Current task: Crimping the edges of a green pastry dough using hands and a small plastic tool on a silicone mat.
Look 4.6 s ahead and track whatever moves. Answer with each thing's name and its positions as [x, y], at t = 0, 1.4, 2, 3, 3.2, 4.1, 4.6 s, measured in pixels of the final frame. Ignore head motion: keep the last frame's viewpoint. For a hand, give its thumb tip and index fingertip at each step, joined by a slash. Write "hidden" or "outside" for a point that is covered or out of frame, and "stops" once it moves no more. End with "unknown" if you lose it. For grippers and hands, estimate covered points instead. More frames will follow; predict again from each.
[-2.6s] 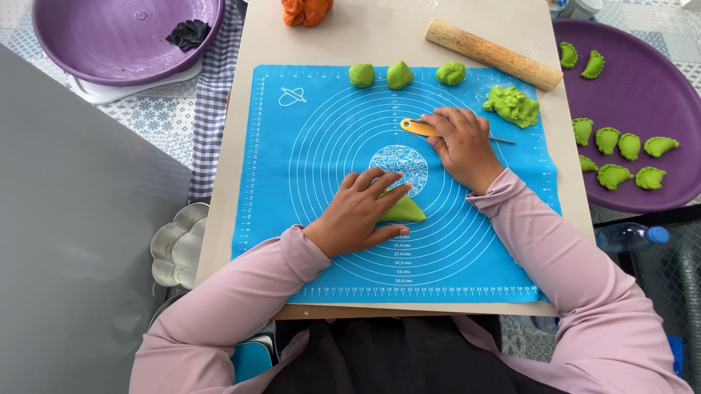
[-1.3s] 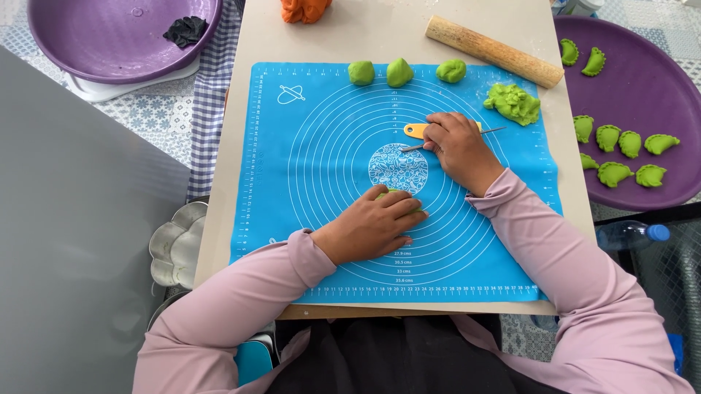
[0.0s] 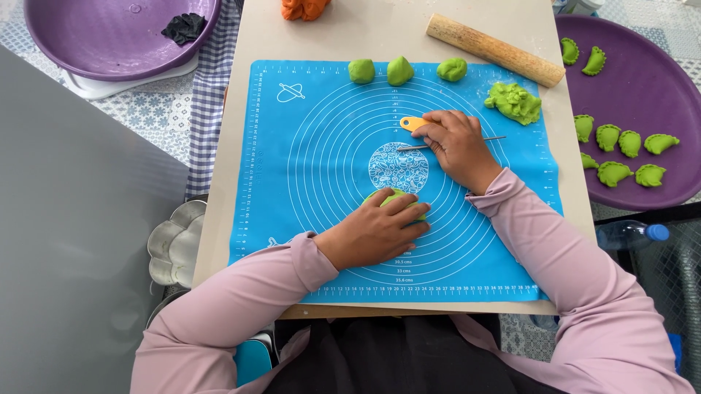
yellow plastic scraper: [436, 127] [433, 128] [426, 128] [450, 155] [453, 152] [460, 147] [457, 146]
left hand: [415, 244]/[424, 225] [413, 238]/[424, 211] [413, 237]/[421, 210] [413, 234]/[416, 213] [413, 236]/[421, 214] [416, 239]/[426, 210] [413, 236]/[425, 204]
right hand: [425, 135]/[417, 134] [413, 140]/[404, 122] [415, 139]/[426, 125] [445, 142]/[446, 119] stops

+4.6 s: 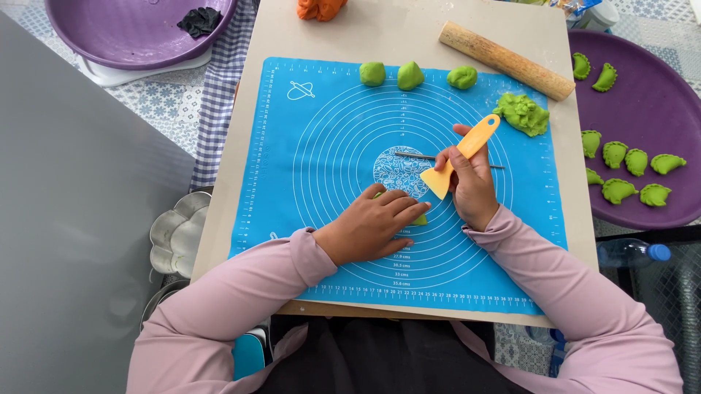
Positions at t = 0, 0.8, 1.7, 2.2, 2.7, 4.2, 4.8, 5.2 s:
yellow plastic scraper: [462, 153] [467, 165] [450, 206] [436, 210] [430, 203] [434, 182] [422, 189] [416, 192]
left hand: [412, 240]/[426, 209] [407, 232]/[415, 188] [385, 237]/[387, 203] [386, 235]/[382, 203] [389, 201]/[386, 189] [382, 191]/[389, 178] [381, 196]/[379, 193] [377, 191]/[375, 190]
right hand: [455, 147]/[456, 129] [459, 163]/[455, 153] [429, 201]/[437, 197] [420, 206]/[425, 204] [419, 202]/[419, 195] [423, 183]/[419, 181] [409, 192]/[409, 189] [408, 191]/[409, 189]

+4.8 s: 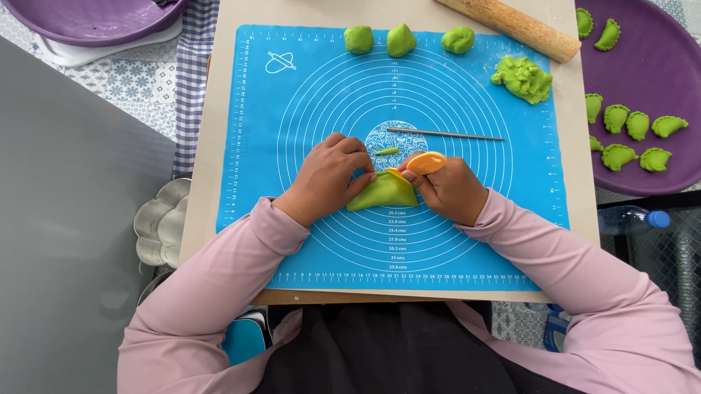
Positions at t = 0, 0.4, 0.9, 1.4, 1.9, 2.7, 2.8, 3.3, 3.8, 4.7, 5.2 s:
yellow plastic scraper: [416, 166] [411, 170] [397, 168] [389, 164] [374, 170] [360, 182] [358, 182] [358, 175] [354, 193] [420, 100] [414, 133]
small green dough strip: hidden hidden [374, 176] [366, 177] [336, 187] [336, 187] [336, 187] [336, 187] [336, 187] [348, 163] [366, 159]
left hand: [373, 176]/[371, 172] [369, 170]/[367, 169] [362, 159]/[360, 158] [359, 154]/[361, 154] [356, 152]/[357, 153] [353, 154]/[356, 152] [353, 155]/[356, 152] [345, 147]/[351, 145] [350, 148]/[351, 145] [337, 170]/[346, 155] [353, 164]/[368, 146]
right hand: [403, 170]/[403, 168] [401, 170]/[402, 167] [388, 171]/[387, 172] [380, 166]/[380, 169] [366, 174]/[366, 176] [352, 192]/[355, 192] [350, 192]/[354, 190] [350, 182]/[352, 185] [355, 195]/[347, 202] [411, 119]/[418, 130] [414, 140]/[419, 118]

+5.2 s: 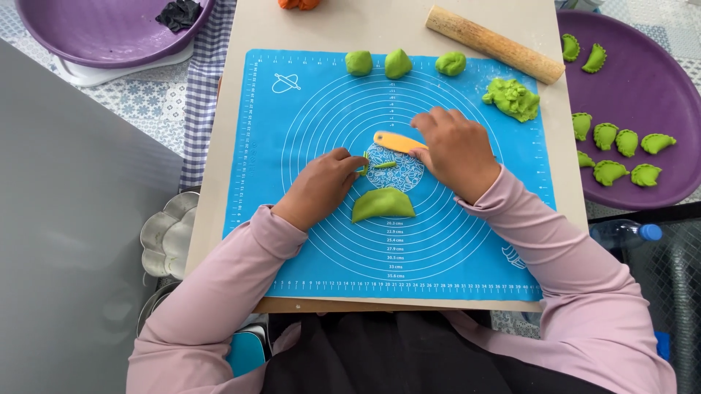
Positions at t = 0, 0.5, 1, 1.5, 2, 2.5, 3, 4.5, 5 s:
green half-moon dough pastry: [382, 204] [382, 204] [382, 204] [382, 204] [382, 204] [382, 204] [382, 204] [382, 197] [408, 162]
small green dough strip: [384, 165] [381, 165] [375, 163] [379, 167] [491, 62] hidden hidden hidden hidden
small green dough strip: [365, 164] [362, 172] [362, 174] [379, 172] [493, 62] hidden hidden hidden hidden
left hand: [353, 175]/[368, 158] [356, 171]/[365, 161] [354, 174]/[363, 168] [370, 165]/[376, 151] [367, 166]/[372, 154] [363, 165]/[367, 152] [363, 166]/[367, 155] [360, 166]/[367, 155] [376, 201]/[360, 151]
right hand: [411, 152]/[415, 133] [389, 159]/[387, 157] [381, 163]/[376, 158] [379, 173]/[379, 171] [510, 70]/[488, 61] [495, 96]/[505, 62] [495, 81]/[495, 68] [378, 206]/[367, 193] [413, 152]/[393, 145]

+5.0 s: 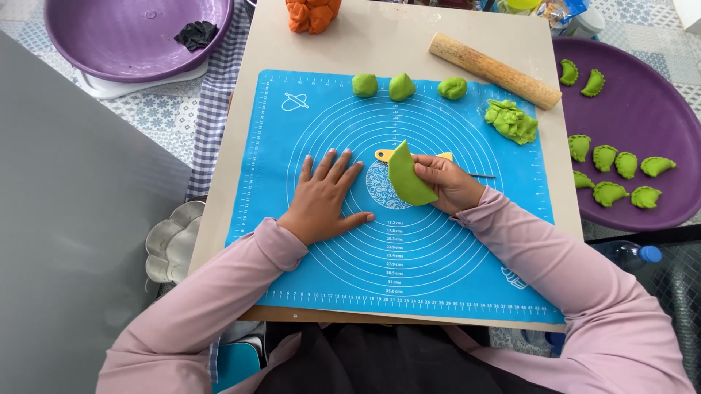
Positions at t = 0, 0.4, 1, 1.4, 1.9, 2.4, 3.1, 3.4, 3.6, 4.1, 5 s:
green half-moon dough pastry: [407, 177] [401, 173] [414, 151] [398, 193] [402, 200] [409, 202] [418, 210] [418, 209] [420, 220] [419, 218] [416, 214]
left hand: [376, 214]/[361, 165] [351, 192]/[333, 145] [411, 187]/[404, 168] [404, 191]/[415, 187] [411, 208]/[407, 176] [417, 220]/[403, 174] [424, 231]/[413, 176] [419, 232]/[420, 202] [425, 237]/[425, 215] [424, 237]/[423, 218] [429, 231]/[425, 196]
right hand: [413, 167]/[394, 161] [409, 162]/[390, 155] [406, 168]/[406, 144] [408, 173]/[400, 166] [410, 177]/[408, 189] [408, 185]/[407, 190] [415, 186]/[414, 191] [426, 194]/[407, 180] [413, 200]/[409, 199] [424, 206]/[403, 181] [413, 204]/[411, 198]

